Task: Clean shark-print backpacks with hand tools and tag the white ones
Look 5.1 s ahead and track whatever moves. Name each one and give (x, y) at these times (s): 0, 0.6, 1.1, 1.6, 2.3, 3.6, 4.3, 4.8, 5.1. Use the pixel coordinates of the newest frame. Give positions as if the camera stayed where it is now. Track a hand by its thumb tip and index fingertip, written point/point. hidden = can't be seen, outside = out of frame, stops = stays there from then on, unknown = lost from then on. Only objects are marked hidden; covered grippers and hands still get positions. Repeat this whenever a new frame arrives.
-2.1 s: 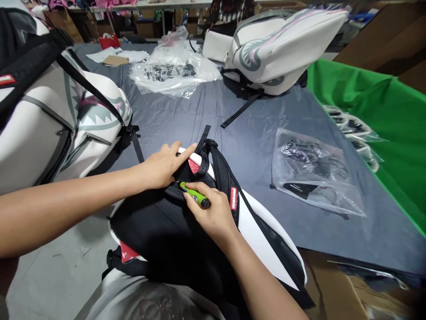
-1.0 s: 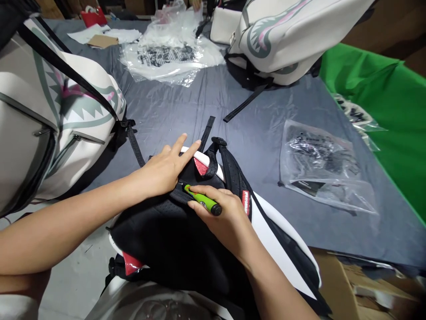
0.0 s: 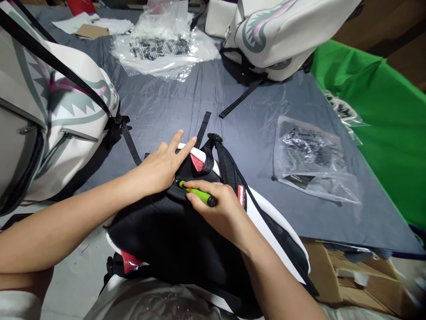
white shark-print backpack with black back: (198, 231) (198, 234) (200, 236) (186, 227) (194, 220) (192, 242) (189, 247) (192, 245) (192, 244)
green marker pen: (198, 194) (197, 195) (197, 194) (240, 201) hidden (231, 183) hidden hidden hidden
left hand: (170, 171)/(195, 138) (168, 170)/(195, 138) (168, 170)/(195, 138) (170, 168)/(194, 138) (168, 168)/(190, 139) (161, 176)/(160, 149) (157, 177)/(160, 149) (157, 177)/(159, 150) (157, 180)/(159, 151)
right hand: (191, 193)/(183, 184) (190, 192)/(182, 185) (187, 192)/(180, 185) (240, 191)/(227, 186) (318, 190)/(305, 189) (192, 187)/(187, 191) (166, 176)/(161, 177) (168, 180)/(167, 181) (167, 179)/(164, 183)

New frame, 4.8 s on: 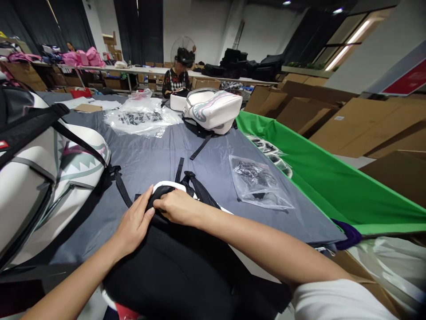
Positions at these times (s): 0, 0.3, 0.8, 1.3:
white shark-print backpack with black back: (186, 262) (186, 260) (189, 262) (183, 249)
left hand: (152, 208)/(152, 187) (152, 211)/(153, 188) (157, 223)/(158, 208) (155, 222)/(157, 213)
right hand: (160, 210)/(159, 212) (160, 209)/(157, 213) (168, 215)/(165, 212) (161, 214)/(160, 216)

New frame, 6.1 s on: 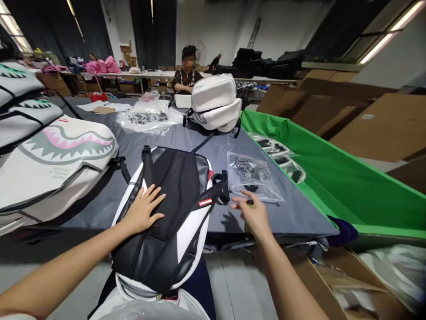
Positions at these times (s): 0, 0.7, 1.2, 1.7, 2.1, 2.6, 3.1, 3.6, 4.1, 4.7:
white shark-print backpack with black back: (166, 213) (172, 205) (178, 209) (170, 200) (166, 197) (166, 194) (168, 195) (171, 199) (158, 194) (170, 235)
green marker pen: (250, 202) (187, 215) (228, 216) (226, 212) (224, 203) (221, 202) (221, 202) (221, 201) (271, 221) (182, 233)
left hand: (167, 211)/(169, 192) (180, 221)/(182, 210) (211, 192)/(211, 187) (204, 184)/(194, 177) (201, 197)/(201, 193) (202, 196)/(199, 195) (202, 197)/(199, 194) (202, 197)/(199, 192) (199, 211)/(180, 206) (169, 191)/(173, 172)
right hand: (232, 193)/(236, 189) (192, 202)/(190, 201) (222, 206)/(226, 200) (217, 202)/(215, 202) (216, 194)/(211, 199) (212, 194)/(208, 199) (211, 194)/(208, 199) (212, 193)/(209, 199) (225, 202)/(222, 185) (173, 216)/(167, 205)

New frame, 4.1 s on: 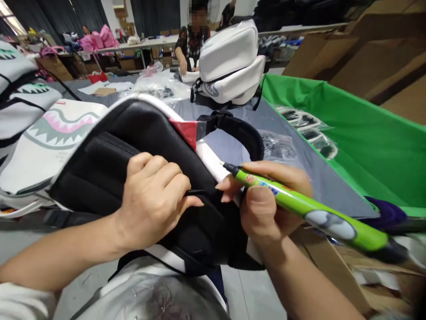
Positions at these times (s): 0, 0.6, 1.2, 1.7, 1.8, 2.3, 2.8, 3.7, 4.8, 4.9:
white shark-print backpack with black back: (156, 178) (177, 218) (180, 211) (174, 207) (174, 205) (169, 205) (167, 202) (165, 203) (170, 206) (171, 207)
green marker pen: (310, 212) (189, 218) (209, 193) (196, 184) (197, 185) (190, 182) (192, 183) (187, 182) (188, 182) (177, 181)
left hand: (206, 196)/(183, 190) (175, 174)/(178, 153) (181, 179)/(195, 150) (183, 175)/(193, 150) (183, 175)/(193, 150) (187, 173)/(195, 151) (184, 170)/(193, 151) (181, 165)/(190, 151) (167, 179)/(180, 148) (164, 179)/(178, 146)
right hand: (240, 186)/(236, 164) (178, 200)/(171, 189) (200, 190)/(200, 174) (188, 185)/(182, 182) (190, 185)/(183, 182) (186, 184)/(178, 181) (186, 185)/(180, 182) (180, 180)/(180, 177) (179, 179)/(178, 179) (173, 179)/(171, 176)

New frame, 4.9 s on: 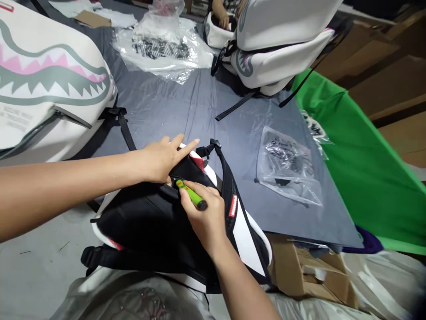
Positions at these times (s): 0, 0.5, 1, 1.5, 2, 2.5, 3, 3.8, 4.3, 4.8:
white shark-print backpack with black back: (176, 227) (189, 233) (185, 231) (181, 222) (188, 220) (189, 218) stops
green marker pen: (191, 195) (197, 196) (203, 197) (183, 186) (184, 187) (187, 188) (184, 184) (184, 184) (180, 184) (177, 183)
left hand: (169, 182)/(198, 141) (165, 168)/(196, 145) (166, 169)/(173, 138) (166, 166)/(174, 138) stops
right hand: (185, 191)/(182, 185) (188, 193)/(185, 186) (191, 191)/(187, 186) (175, 182)/(171, 177) (176, 183)/(173, 176) (180, 183)/(177, 175) (176, 181)/(172, 172) (178, 182)/(174, 173) (174, 182)/(169, 172) (174, 181)/(168, 172)

